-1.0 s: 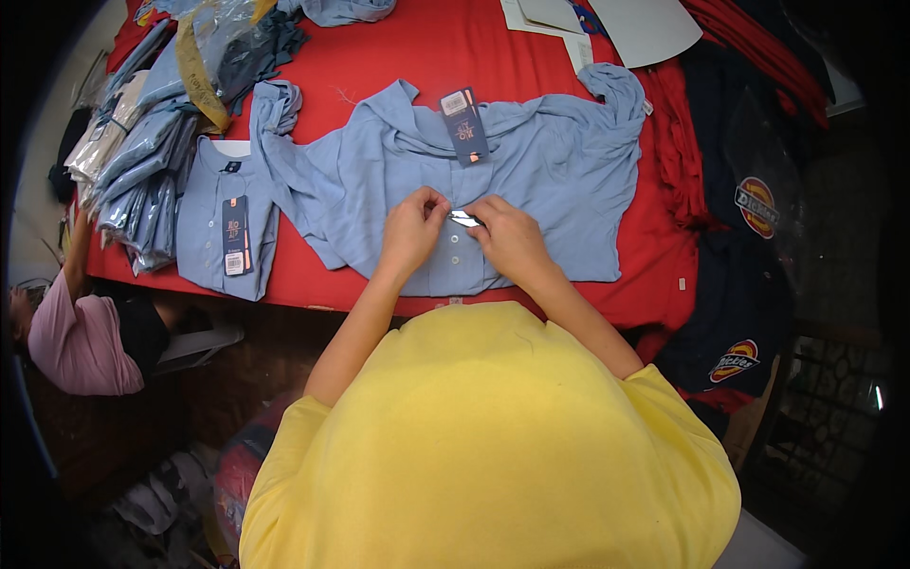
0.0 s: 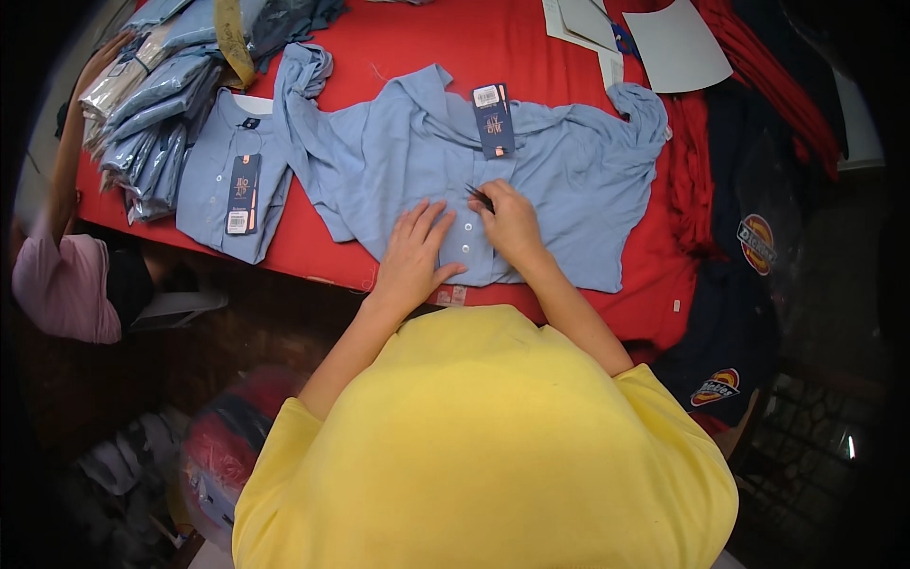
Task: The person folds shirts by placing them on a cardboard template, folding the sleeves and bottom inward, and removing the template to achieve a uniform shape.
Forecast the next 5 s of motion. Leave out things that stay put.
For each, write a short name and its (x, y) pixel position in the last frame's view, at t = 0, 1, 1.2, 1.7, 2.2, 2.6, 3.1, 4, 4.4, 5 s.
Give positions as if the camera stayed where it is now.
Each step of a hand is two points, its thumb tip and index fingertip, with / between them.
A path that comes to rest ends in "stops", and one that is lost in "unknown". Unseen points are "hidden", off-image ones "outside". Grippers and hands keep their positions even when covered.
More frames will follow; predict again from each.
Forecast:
small black thread snips: (481, 198) (481, 207) (486, 209) (478, 218) (476, 219) (495, 204) (594, 180) (588, 28) stops
left hand: (460, 264)/(451, 216) (458, 267)/(449, 214) (460, 267)/(450, 213) (459, 267)/(449, 212) (458, 268)/(449, 215) (455, 270)/(447, 222) (287, 269)/(248, 256) (356, 235)/(331, 210) (366, 231)/(344, 207) (353, 229)/(341, 207)
right hand: (472, 206)/(479, 195) (474, 212)/(478, 197) (472, 219)/(478, 200) (470, 240)/(475, 204) (472, 229)/(476, 211) (481, 206)/(488, 201) (582, 186)/(588, 168) (473, 29)/(469, 24) (382, 52)/(389, 50) (369, 274)/(361, 269)

